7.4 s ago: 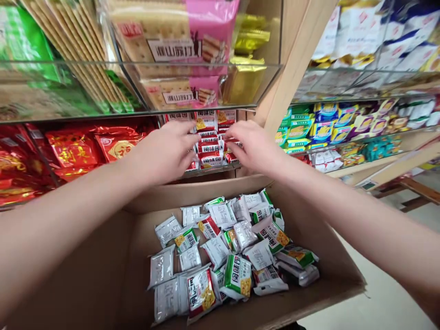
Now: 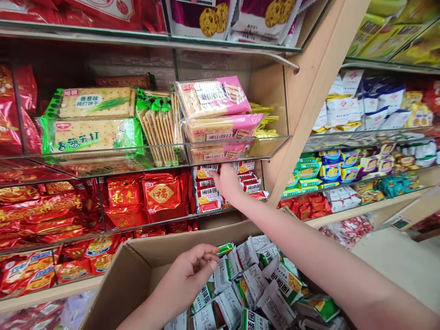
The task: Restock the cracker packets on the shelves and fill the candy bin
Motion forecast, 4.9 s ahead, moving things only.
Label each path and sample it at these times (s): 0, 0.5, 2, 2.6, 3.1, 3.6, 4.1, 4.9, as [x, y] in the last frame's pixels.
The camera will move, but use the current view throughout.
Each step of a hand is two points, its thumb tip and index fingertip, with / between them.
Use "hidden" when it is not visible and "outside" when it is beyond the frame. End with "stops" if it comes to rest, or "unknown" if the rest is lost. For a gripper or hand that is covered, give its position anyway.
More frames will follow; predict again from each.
left hand: [218, 261]/[221, 254] [222, 276]/[227, 270] [215, 291]/[220, 277] [214, 308]/[219, 289] [212, 311]/[219, 291] [210, 316]/[218, 291] [211, 317]/[219, 291] [213, 315]/[220, 293]
right hand: [211, 170]/[216, 167] [211, 168]/[212, 166] [216, 170]/[210, 166] [221, 170]/[214, 168] [215, 172]/[214, 170] [233, 166]/[235, 162] [233, 165]/[234, 165] [251, 203]/[250, 205]

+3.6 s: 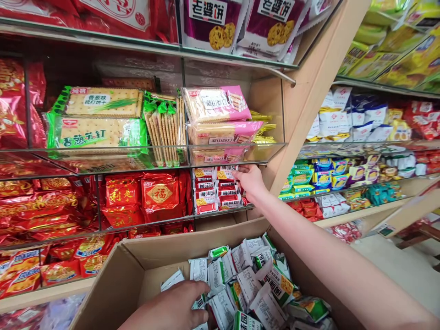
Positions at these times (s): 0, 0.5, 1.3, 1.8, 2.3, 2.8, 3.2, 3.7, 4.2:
red and white cracker packet: hidden hidden [207, 313] [216, 314] [230, 262] [234, 208] [216, 241] [210, 182] [202, 175]
left hand: [204, 318]/[213, 294] [205, 320]/[214, 294] [207, 318]/[215, 297] [218, 329]/[225, 310] [230, 264]/[228, 250] [221, 253]/[217, 243] [212, 236]/[206, 215] [192, 224]/[187, 213] [207, 243]/[206, 232]
right hand: [231, 170]/[233, 166] [231, 169]/[231, 169] [248, 205]/[247, 208] [255, 260]/[242, 254] [236, 245]/[241, 260] [239, 216]/[238, 212] [225, 247]/[221, 219] [212, 197]/[218, 188] [214, 179]/[210, 180]

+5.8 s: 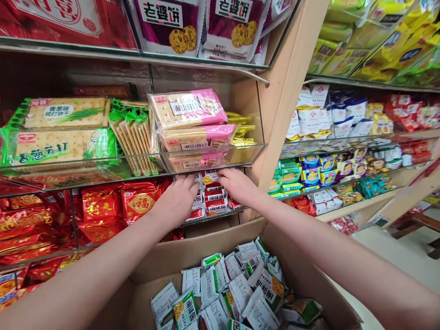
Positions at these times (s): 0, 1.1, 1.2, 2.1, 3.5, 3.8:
red and white cracker packet: hidden hidden hidden [206, 262] [226, 181] hidden
left hand: [190, 194]/[200, 183] outside outside [207, 265]/[203, 244] [229, 190]/[225, 175] [228, 192]/[224, 177]
right hand: [220, 184]/[218, 183] [220, 280]/[229, 275] [218, 285]/[225, 275] [217, 279]/[206, 243] [232, 183]/[229, 173] [236, 185]/[232, 179]

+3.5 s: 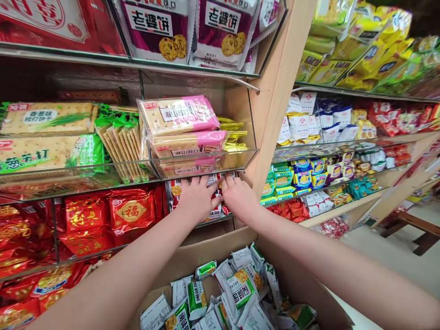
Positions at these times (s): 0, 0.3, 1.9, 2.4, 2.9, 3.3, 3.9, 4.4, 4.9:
red and white cracker packet: hidden hidden hidden [212, 278] [194, 274] [186, 270] [205, 225] [205, 186] [207, 183]
right hand: [225, 188]/[222, 177] [229, 190]/[226, 184] [224, 288]/[221, 267] [223, 286]/[215, 269] [198, 289]/[196, 270] [202, 290]/[192, 259] [214, 232]/[211, 219] [213, 188]/[205, 176] [216, 189]/[208, 175]

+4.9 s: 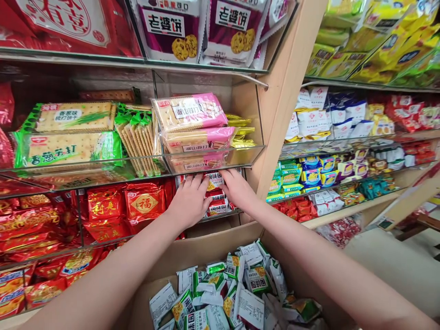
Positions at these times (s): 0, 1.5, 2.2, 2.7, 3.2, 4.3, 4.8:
red and white cracker packet: hidden [211, 289] [202, 265] [243, 196] [234, 179] [239, 178] [239, 178]
left hand: [212, 196]/[209, 178] [194, 315]/[204, 285] [198, 263]/[204, 268] [197, 273]/[203, 254] [229, 202]/[227, 182] outside [218, 327]/[215, 285]
right hand: [224, 184]/[216, 170] [223, 295]/[224, 284] [209, 272]/[206, 260] [247, 201]/[244, 189] [242, 183]/[234, 175] [282, 308]/[269, 292] [237, 302]/[220, 273]

